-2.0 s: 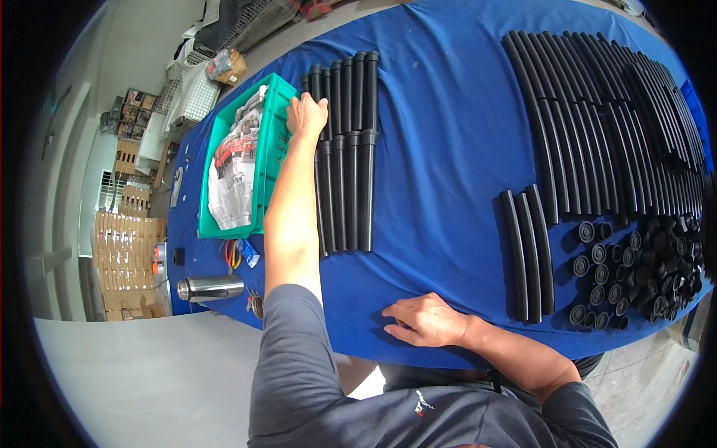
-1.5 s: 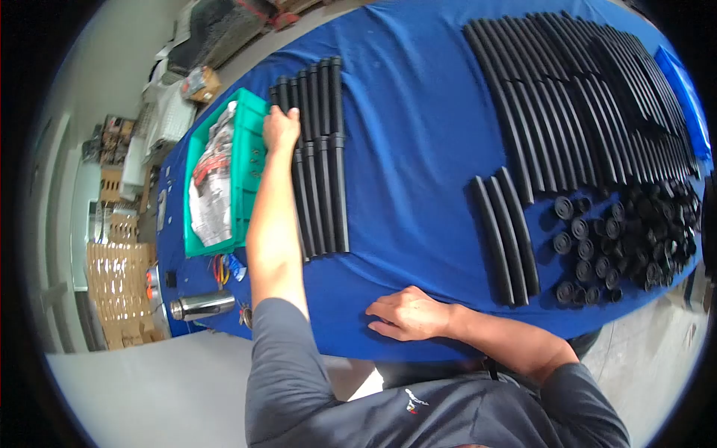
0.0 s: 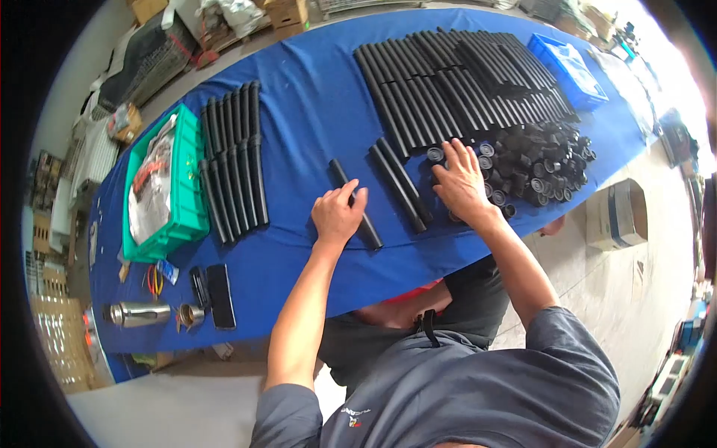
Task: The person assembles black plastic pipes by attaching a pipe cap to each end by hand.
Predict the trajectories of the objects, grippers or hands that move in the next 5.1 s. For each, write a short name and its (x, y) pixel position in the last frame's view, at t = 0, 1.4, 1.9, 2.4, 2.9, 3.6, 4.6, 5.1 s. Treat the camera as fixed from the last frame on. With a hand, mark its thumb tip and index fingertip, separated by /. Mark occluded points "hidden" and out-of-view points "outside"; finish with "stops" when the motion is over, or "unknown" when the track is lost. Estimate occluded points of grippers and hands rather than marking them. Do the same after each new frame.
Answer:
black plastic pipe: (355, 204) (350, 203) (349, 203) (332, 200) (346, 254) (371, 259) (373, 267) (337, 250)
left hand: (361, 191)/(355, 183) (351, 193)/(346, 181) (350, 193)/(346, 181) (329, 187)/(325, 175) (342, 261)/(322, 245) (362, 267)/(361, 251) (369, 281)/(368, 257) (336, 246)/(337, 240)
right hand: (439, 186)/(439, 172) (394, 217)/(394, 198) (394, 226)/(398, 202) (379, 253)/(379, 229) (380, 264)/(374, 243) (393, 271)/(385, 250) (401, 275)/(389, 253) (392, 281)/(381, 246)

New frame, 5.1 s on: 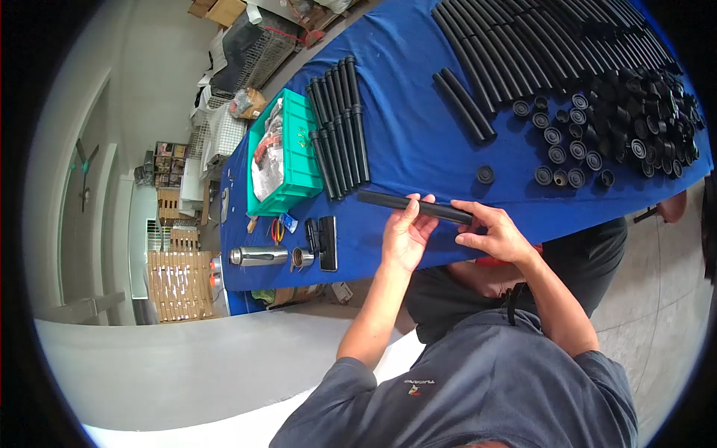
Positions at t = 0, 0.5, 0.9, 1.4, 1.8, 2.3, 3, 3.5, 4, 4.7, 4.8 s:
black plastic pipe: (414, 206) (443, 216) (453, 213) (440, 218) (395, 202) (391, 192) (397, 191) (396, 189) (411, 188) stops
black pipe cap: (485, 175) (485, 175) (485, 175) (485, 175) (485, 175) (482, 177) (459, 180) (456, 182) (474, 186) stops
left hand: (411, 203)/(416, 197) (439, 227)/(428, 218) (448, 224)/(446, 206) (451, 238)/(467, 232) (436, 199)/(437, 183) (425, 190)/(427, 180) (424, 187)/(423, 177) (429, 182)/(428, 176) (394, 186)/(400, 178) stops
right hand: (460, 242)/(455, 205) (467, 231)/(461, 209) (473, 222)/(463, 198) (465, 229)/(467, 212) (480, 208)/(470, 211) (477, 189)/(473, 160) (449, 194)/(447, 174) (447, 192)/(446, 171) (454, 197)/(454, 177) stops

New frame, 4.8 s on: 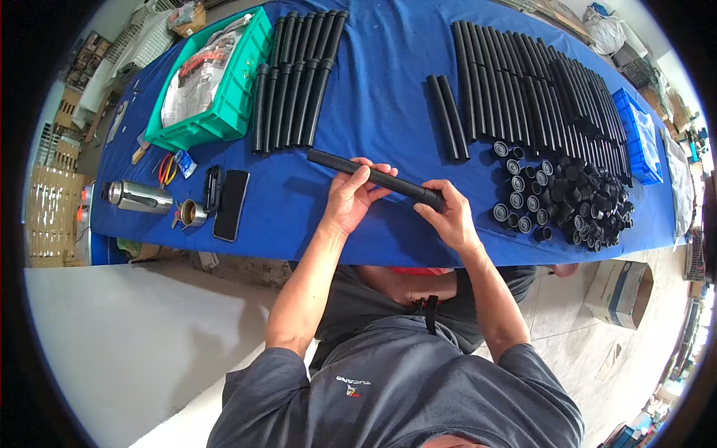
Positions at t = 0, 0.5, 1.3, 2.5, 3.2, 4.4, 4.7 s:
black plastic pipe: (376, 177) (378, 179) (376, 179) (373, 178) (374, 178) (344, 151) (389, 82)
black pipe cap: (436, 199) (435, 201) (427, 202) (432, 205) (430, 206) (393, 186) hidden
left hand: (364, 167)/(370, 163) (368, 170)/(374, 164) (367, 172)/(369, 163) (371, 173)/(372, 166) (369, 173)/(373, 165) (363, 154)/(359, 144) (328, 41)/(321, 34)
right hand: (418, 206)/(426, 188) (415, 204)/(419, 192) (411, 207)/(420, 193) (411, 205)/(416, 195) (412, 208)/(415, 195) (378, 196)/(380, 183) (381, 124)/(383, 128)

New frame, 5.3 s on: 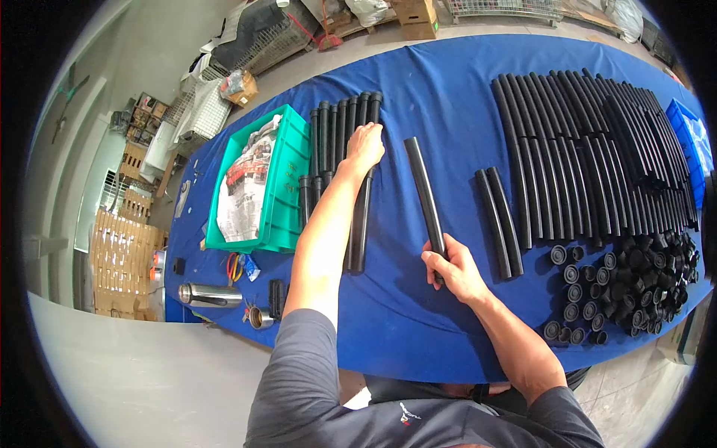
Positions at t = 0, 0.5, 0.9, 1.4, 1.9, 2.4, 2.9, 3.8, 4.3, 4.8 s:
black plastic pipe: (427, 199) (426, 202) (434, 197) (387, 232) (389, 237) stops
left hand: (377, 141)/(377, 128) (373, 136)/(372, 133) (379, 134)/(380, 129) (358, 222)/(373, 207) (375, 229)/(380, 223) (382, 228)/(385, 227) (385, 227)/(386, 221) (392, 228)/(392, 219) (377, 224)/(380, 224) (381, 223)/(387, 224)
right hand: (423, 253)/(427, 254) (424, 254)/(426, 256) (428, 249)/(430, 251) (427, 268)/(428, 243) (432, 261)/(436, 231) (435, 256)/(440, 238) (434, 253)/(436, 235) (430, 260)/(437, 240) (427, 271)/(431, 248) (429, 267)/(434, 245)

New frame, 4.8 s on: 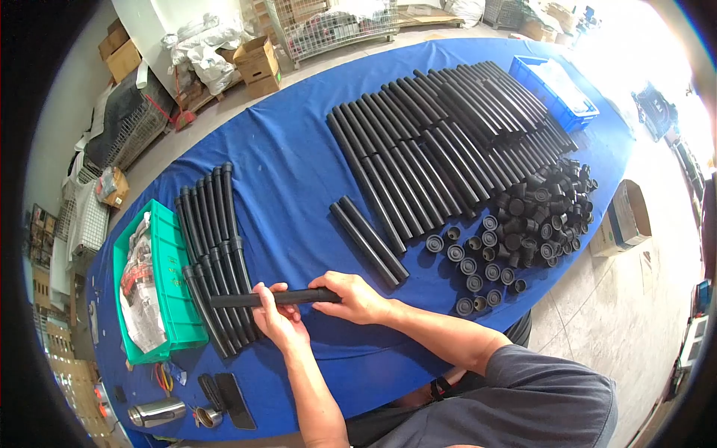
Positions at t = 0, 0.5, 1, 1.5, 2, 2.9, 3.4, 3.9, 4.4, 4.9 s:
black plastic pipe: (276, 298) (274, 302) (267, 303) (268, 301) (266, 302) (273, 299) (220, 309) stops
black pipe cap: (332, 295) (329, 298) (329, 300) (332, 293) (327, 295) (337, 280) (211, 263) (200, 264) stops
left hand: (259, 287)/(265, 286) (260, 287)/(260, 285) (260, 288)/(261, 291) (259, 287)/(262, 292) (259, 288)/(263, 291) (295, 317)/(279, 294) (228, 312)/(214, 311) (217, 296)/(196, 278) (214, 297)/(193, 283) (335, 269)/(338, 240)
right hand: (318, 308)/(313, 287) (317, 309)/(313, 292) (313, 309)/(310, 290) (317, 313)/(313, 295) (312, 305)/(308, 284) (318, 289)/(315, 283) (309, 301)/(304, 274) (309, 300)/(302, 281) (309, 302)/(302, 289) (322, 338)/(324, 331)

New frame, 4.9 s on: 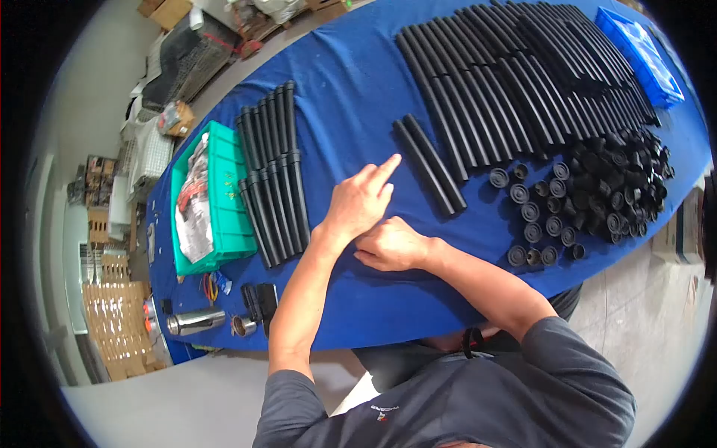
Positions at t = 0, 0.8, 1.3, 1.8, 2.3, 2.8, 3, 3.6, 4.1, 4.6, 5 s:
black plastic pipe: (425, 168) (425, 168) (425, 168) (418, 171) (317, 178) (333, 248) (335, 249) (306, 217) stops
black pipe cap: (500, 177) (428, 168) (382, 165) (382, 169) (382, 169) (382, 169) (382, 169) (382, 169) (382, 169) (382, 184) (370, 194)
left hand: (388, 187)/(395, 157) (443, 177)/(440, 156) (415, 186)/(428, 160) (439, 189)/(433, 178) (352, 185)/(323, 157) (328, 252)/(320, 236) (334, 255)/(322, 243) (308, 215)/(311, 194) (306, 219)/(317, 200) (311, 215)/(322, 198) (322, 206)/(324, 198)
right hand: (364, 258)/(368, 251) (360, 257)/(356, 247) (359, 252)/(357, 243) (362, 253)/(360, 247) (359, 236)/(360, 232) (364, 240)/(343, 225) (362, 246)/(340, 231) (356, 230)/(349, 220) (380, 198)/(368, 168) (384, 196)/(382, 176) (374, 201)/(361, 183)

